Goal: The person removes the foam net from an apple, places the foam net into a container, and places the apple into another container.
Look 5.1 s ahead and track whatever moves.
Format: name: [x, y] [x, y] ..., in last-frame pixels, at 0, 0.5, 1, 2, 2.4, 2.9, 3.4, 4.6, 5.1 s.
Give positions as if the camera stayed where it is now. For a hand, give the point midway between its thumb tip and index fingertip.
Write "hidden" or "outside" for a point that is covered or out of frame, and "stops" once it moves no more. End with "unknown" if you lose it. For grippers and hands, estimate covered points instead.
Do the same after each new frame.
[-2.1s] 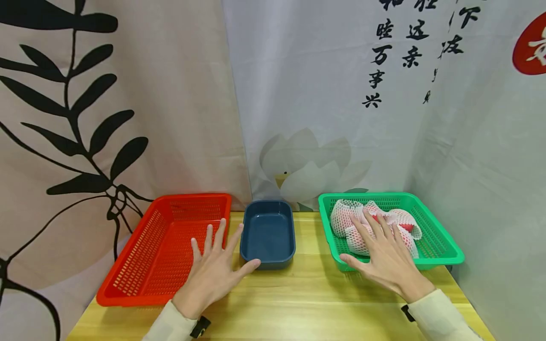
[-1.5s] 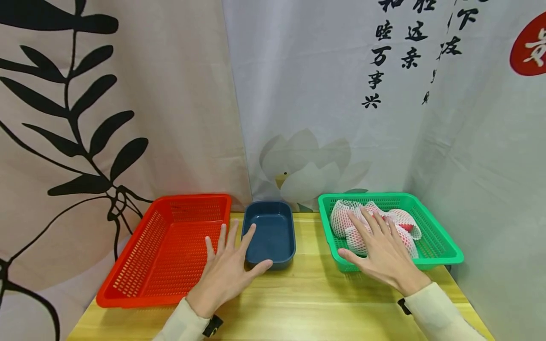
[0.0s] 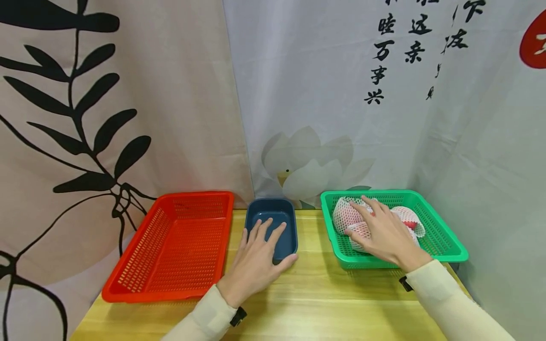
left hand: [287, 238] [298, 238] [310, 239] [332, 237] [337, 236] [337, 236] unknown
right hand: [343, 217] [347, 212] [346, 209] [340, 206] [336, 207] [333, 208] [332, 213] [334, 221] [335, 223]

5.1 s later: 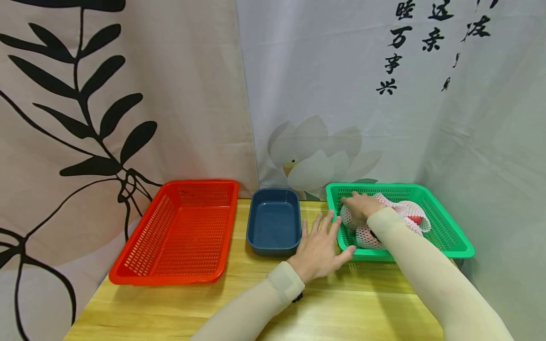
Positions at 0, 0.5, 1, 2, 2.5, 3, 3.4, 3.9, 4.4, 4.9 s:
red apple: [353, 213] [353, 213] [351, 211] [349, 202] [353, 201] [355, 202] [355, 203] [353, 205] [348, 208] [345, 212]
white foam net: [352, 214] [352, 214] [350, 211] [348, 202] [351, 202] [354, 202] [354, 204] [351, 206] [346, 209] [342, 213]
right hand: [340, 217] [340, 216] [341, 210] [338, 201] [341, 199] [343, 198] [343, 200] [340, 202] [335, 206] [330, 209]

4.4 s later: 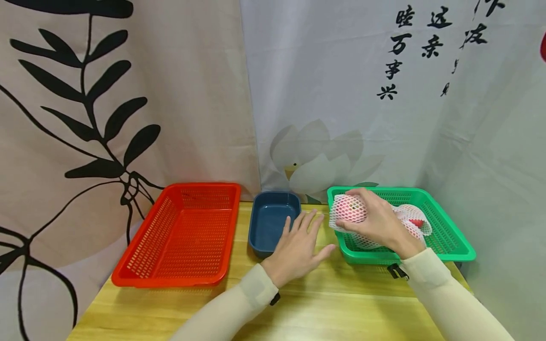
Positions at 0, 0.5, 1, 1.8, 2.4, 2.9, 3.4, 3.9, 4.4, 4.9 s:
red apple: [351, 210] [347, 214] [340, 221] [327, 234] [318, 245] [314, 254] [311, 264] [311, 271] [312, 275] [313, 277]
white foam net: [348, 211] [345, 215] [337, 222] [324, 235] [316, 246] [312, 255] [309, 265] [309, 273] [311, 277] [312, 277]
left hand: [324, 228] [314, 229] [301, 229] [290, 236] [285, 242] [282, 247] [281, 256] [283, 261] [289, 267] [288, 272]
right hand: [337, 208] [333, 211] [324, 218] [311, 231] [303, 241] [299, 250] [296, 261] [299, 270] [300, 272] [304, 274]

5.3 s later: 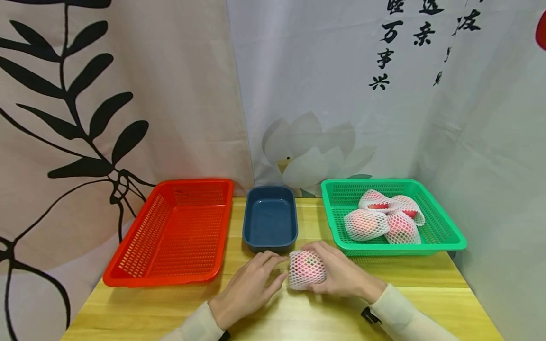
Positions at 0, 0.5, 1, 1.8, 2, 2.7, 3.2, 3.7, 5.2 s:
red apple: [308, 269] [307, 262] [305, 261] [298, 264] [295, 263] [291, 261] [285, 260] [283, 259] [279, 257]
white foam net: [306, 269] [304, 262] [303, 262] [304, 265] [303, 265] [304, 263] [301, 260] [298, 259] [298, 251]
left hand: [281, 267] [278, 262] [281, 259] [294, 264] [292, 265] [294, 263] [291, 259] [289, 257] [279, 256]
right hand: [300, 268] [296, 260] [294, 261] [291, 262] [289, 262] [293, 259] [298, 257] [299, 258] [303, 246]

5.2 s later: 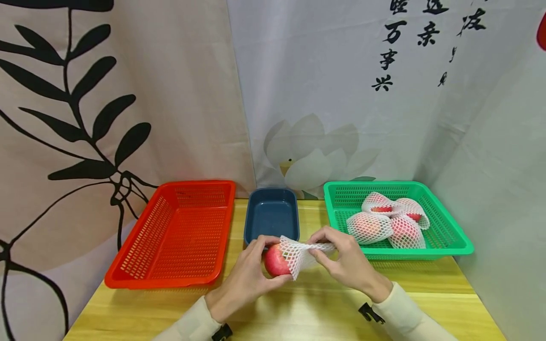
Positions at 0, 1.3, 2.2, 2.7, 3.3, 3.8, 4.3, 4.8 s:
red apple: [280, 260] [272, 260] [268, 261] [269, 260] [268, 261] [264, 262] stops
white foam net: [299, 254] [307, 236] [289, 210] [274, 202] [269, 197] [264, 197] [262, 205] [264, 213]
right hand: [304, 249] [309, 225] [289, 202] [273, 196] [269, 191] [265, 193] [261, 208] [263, 224]

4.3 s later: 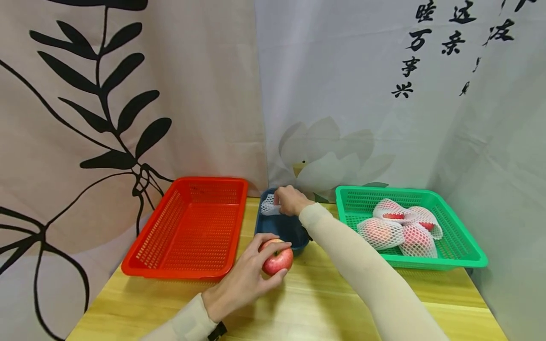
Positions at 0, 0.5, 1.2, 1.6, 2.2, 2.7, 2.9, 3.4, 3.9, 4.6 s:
red apple: [276, 258] [276, 257] [276, 251] [272, 247] [257, 235] [244, 222] [239, 216] [228, 206] [219, 196] [212, 191]
white foam net: [273, 205] [274, 212] [278, 212] [278, 213] stops
left hand: [284, 259] [284, 257] [284, 250] [279, 247] [263, 232] [249, 216] [244, 210] [231, 200] [221, 192] [214, 188]
right hand: [272, 207] [273, 223] [276, 220] [279, 218] [289, 217] [306, 220] [311, 221] [323, 221] [336, 220] [348, 218]

